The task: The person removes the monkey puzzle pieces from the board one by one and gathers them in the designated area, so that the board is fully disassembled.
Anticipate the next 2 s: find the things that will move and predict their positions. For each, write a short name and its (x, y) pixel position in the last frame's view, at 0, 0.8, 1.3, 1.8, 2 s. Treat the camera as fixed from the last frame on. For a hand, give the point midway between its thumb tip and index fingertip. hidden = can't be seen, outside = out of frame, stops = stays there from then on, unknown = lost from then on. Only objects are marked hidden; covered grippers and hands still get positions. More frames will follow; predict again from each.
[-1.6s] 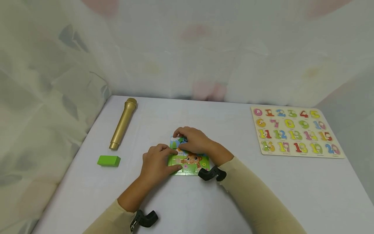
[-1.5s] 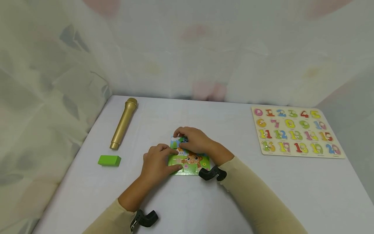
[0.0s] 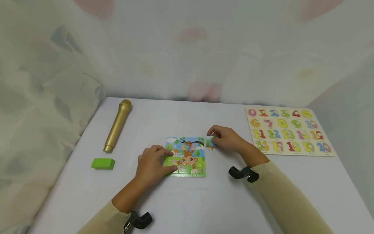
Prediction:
left hand: (170, 162) (170, 162) (171, 162) (177, 161) (178, 161)
right hand: (206, 138) (205, 139) (204, 138) (199, 136) (193, 137)

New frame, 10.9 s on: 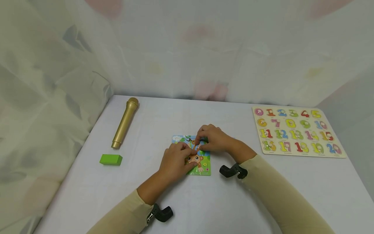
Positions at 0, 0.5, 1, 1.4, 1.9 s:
right hand: (194, 147) (193, 143) (194, 139) (195, 139) (196, 141)

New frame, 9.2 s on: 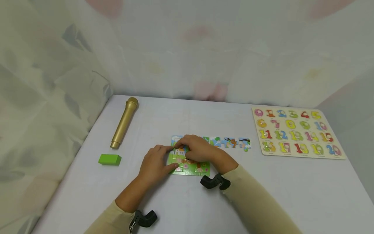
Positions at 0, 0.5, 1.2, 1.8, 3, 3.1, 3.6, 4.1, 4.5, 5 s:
jigsaw piece with house and grass: (180, 154) (180, 154) (180, 153) (180, 152) (203, 150) (205, 150) (217, 153) stops
right hand: (176, 151) (178, 150) (177, 150) (172, 150) (196, 146) (200, 146) (212, 149) (212, 152) (212, 153) (212, 155)

